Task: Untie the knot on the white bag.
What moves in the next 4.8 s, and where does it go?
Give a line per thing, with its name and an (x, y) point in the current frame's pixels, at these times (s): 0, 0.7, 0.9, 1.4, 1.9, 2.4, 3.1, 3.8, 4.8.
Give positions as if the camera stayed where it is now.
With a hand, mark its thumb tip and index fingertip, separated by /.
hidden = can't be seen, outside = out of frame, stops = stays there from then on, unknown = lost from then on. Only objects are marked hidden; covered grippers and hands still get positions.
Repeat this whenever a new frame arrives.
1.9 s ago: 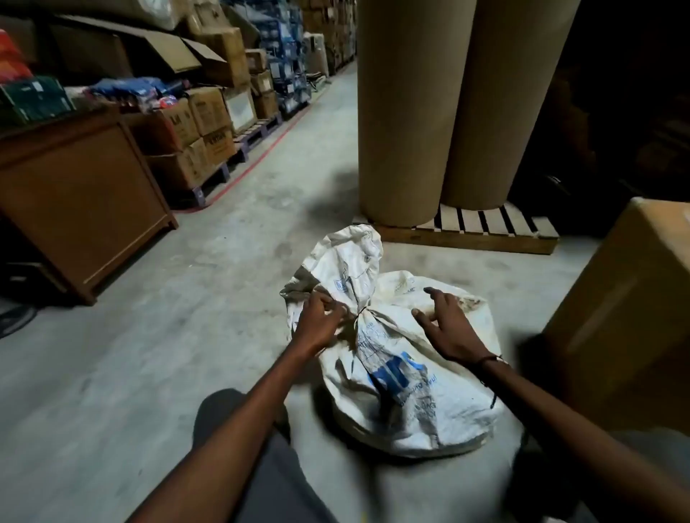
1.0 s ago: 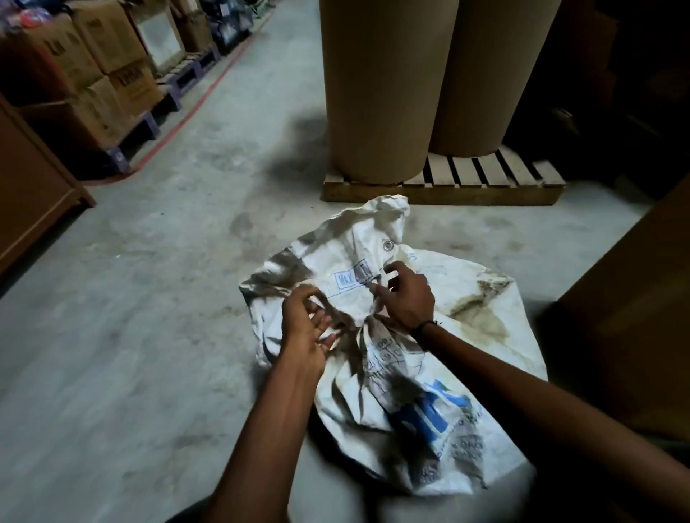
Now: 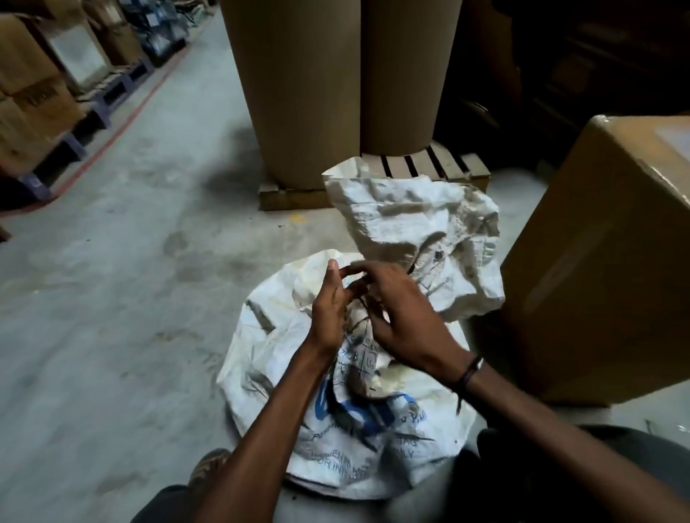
white woven sack with blue print: (356, 356) (376, 365) (372, 370) (370, 375) (361, 381) (357, 382) (360, 377) (359, 379) (356, 381)
thin black rope: (265, 338) (265, 338) (265, 338) (387, 363) (370, 362) (367, 362) (363, 359) (363, 356) (360, 362)
left hand: (336, 262)/(365, 272) (384, 345)/(375, 319) (387, 354)/(383, 339) (383, 368)/(376, 367) (360, 365)/(354, 363) (342, 364)/(352, 371) (348, 364)/(351, 359) (353, 353)/(343, 349) (357, 341)/(337, 367)
right hand: (378, 309)/(357, 268) (413, 329)/(431, 310) (410, 345)/(406, 310) (391, 387)/(398, 350) (373, 376)/(376, 346) (370, 371)/(371, 357) (367, 367)/(373, 344) (368, 363)/(381, 338) (361, 368)/(384, 346)

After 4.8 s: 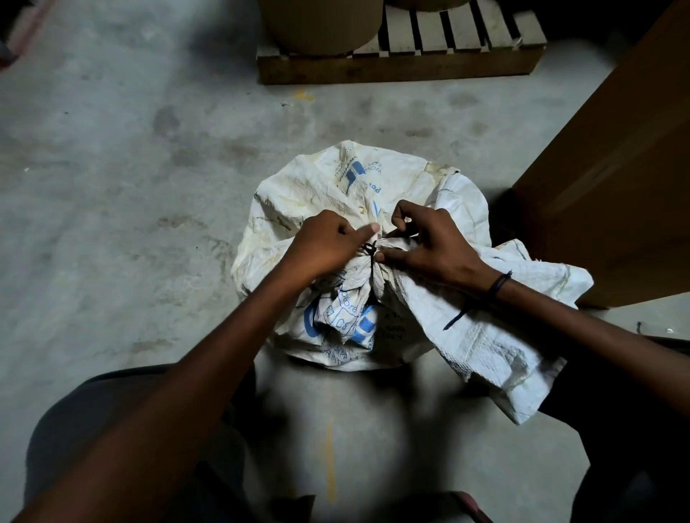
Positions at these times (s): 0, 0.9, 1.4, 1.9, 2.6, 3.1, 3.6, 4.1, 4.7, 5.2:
left hand: (372, 227)/(348, 253) (356, 231)/(353, 241) (358, 266)/(363, 261) (365, 253)/(356, 261) (369, 251)/(364, 259) (360, 266)/(345, 256) (358, 265)/(345, 260) (360, 259)/(344, 249) (359, 263)/(341, 246) (363, 261)/(350, 249)
right hand: (374, 255)/(403, 232) (376, 255)/(402, 231) (381, 249)/(395, 230) (381, 250)/(391, 231) (372, 253)/(392, 233) (375, 247)/(390, 229) (369, 251)/(376, 228) (374, 244)/(385, 228) (373, 242)/(386, 227) (373, 238)/(366, 234)

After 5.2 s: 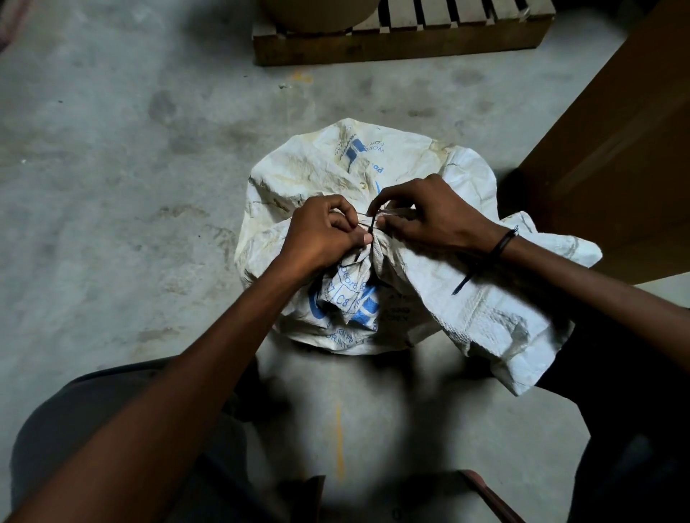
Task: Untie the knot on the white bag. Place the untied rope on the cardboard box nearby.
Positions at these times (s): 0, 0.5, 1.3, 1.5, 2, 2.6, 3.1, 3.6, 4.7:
thin black rope: (371, 228) (371, 231) (366, 226) (368, 225) (369, 215) (379, 193) (360, 227) (324, 209) (609, 231)
left hand: (369, 242)/(355, 230) (368, 250)/(361, 237) (359, 235)/(363, 236) (355, 240)/(366, 236) (362, 241)/(361, 236) (362, 230)/(355, 232) (335, 193)/(332, 198) (289, 183)/(285, 188) (521, 231)/(498, 222)
right hand: (379, 218)/(372, 215) (381, 227)/(375, 225) (375, 214)/(375, 214) (374, 210)/(376, 211) (387, 192)/(387, 198) (387, 196)/(385, 200) (390, 186)/(396, 201) (350, 241)/(344, 227) outside

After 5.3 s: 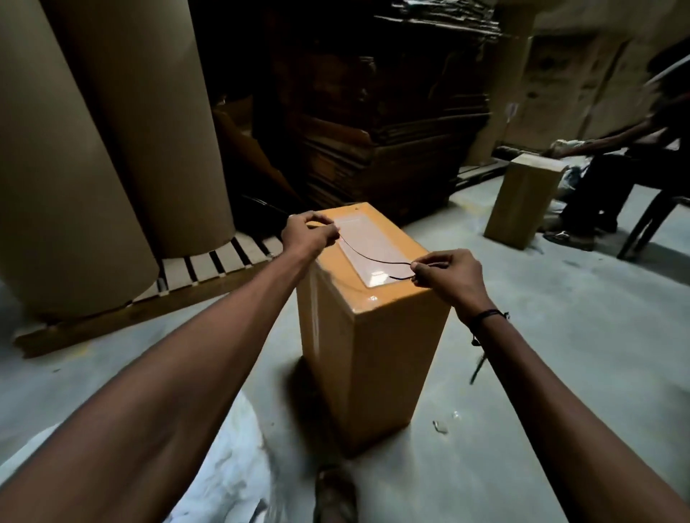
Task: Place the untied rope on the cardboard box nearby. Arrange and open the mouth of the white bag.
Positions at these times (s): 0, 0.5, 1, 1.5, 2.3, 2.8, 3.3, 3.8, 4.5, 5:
white woven sack with blue print: (210, 474) (210, 474) (210, 474) (210, 474) outside outside outside outside outside outside
left hand: (335, 229)/(331, 227) (343, 220)/(340, 218) (251, 314)/(255, 319) outside outside outside outside outside outside outside
right hand: (416, 266)/(416, 265) (396, 260)/(396, 260) (343, 306)/(346, 298) outside outside outside outside outside outside outside/(92, 513)

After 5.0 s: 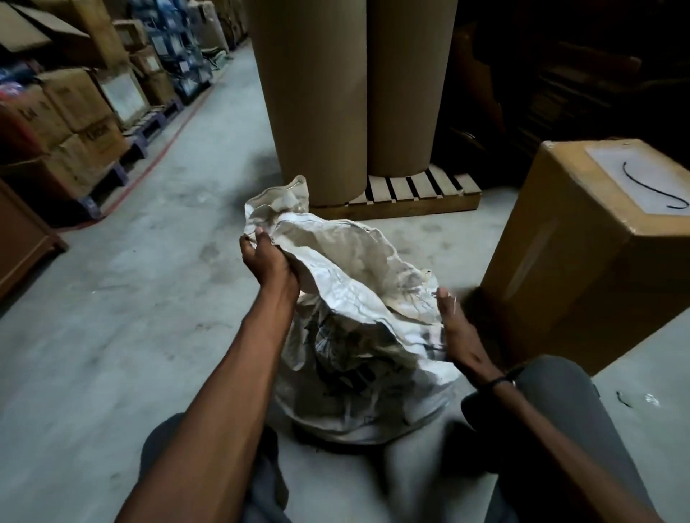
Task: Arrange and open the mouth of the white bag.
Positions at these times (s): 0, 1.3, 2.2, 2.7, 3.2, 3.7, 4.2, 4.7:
white woven sack with blue print: (361, 324) (362, 327) (361, 322) (360, 320) (354, 327) (355, 319) (352, 293) (357, 299)
left hand: (264, 232)/(267, 230) (277, 232)/(269, 228) (311, 245)/(270, 226) (316, 239)/(274, 216) (347, 237)/(297, 202) (312, 213)/(278, 196) (343, 133)/(290, 94) (310, 155)/(272, 131)
right hand: (445, 287)/(426, 292) (328, 289)/(367, 218) (359, 216)/(389, 199) (443, 212)/(459, 227) (379, 179)/(381, 185) (397, 191)/(401, 198) (356, 68)/(376, 90) (375, 123)/(388, 130)

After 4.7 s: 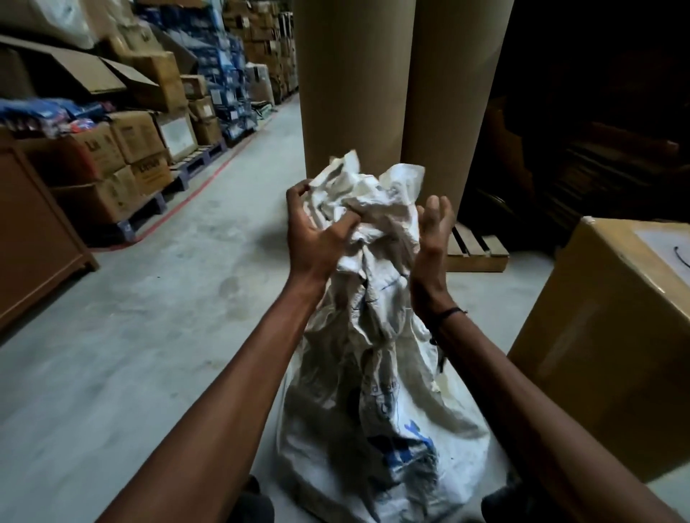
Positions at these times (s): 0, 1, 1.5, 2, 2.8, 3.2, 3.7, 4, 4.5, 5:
white woven sack with blue print: (375, 356) (386, 337) (394, 394) (410, 425) (446, 378) (431, 383) (431, 399) (422, 385) (417, 380) (414, 400)
left hand: (356, 217)/(320, 190) (316, 184)/(341, 195) (368, 286)/(316, 264) (341, 291)/(323, 273) (352, 240)/(349, 236) (415, 284)/(382, 254) (376, 264)/(374, 242) (352, 277)/(361, 284) (335, 275)/(318, 274) (346, 299)/(341, 301)
right hand: (428, 195)/(435, 199) (460, 170)/(457, 187) (475, 243)/(488, 214) (426, 290)/(472, 247) (497, 348)/(494, 270) (453, 282)/(475, 244) (432, 316)/(456, 283) (450, 278)/(464, 278) (455, 280)/(455, 297) (450, 259)/(461, 274)

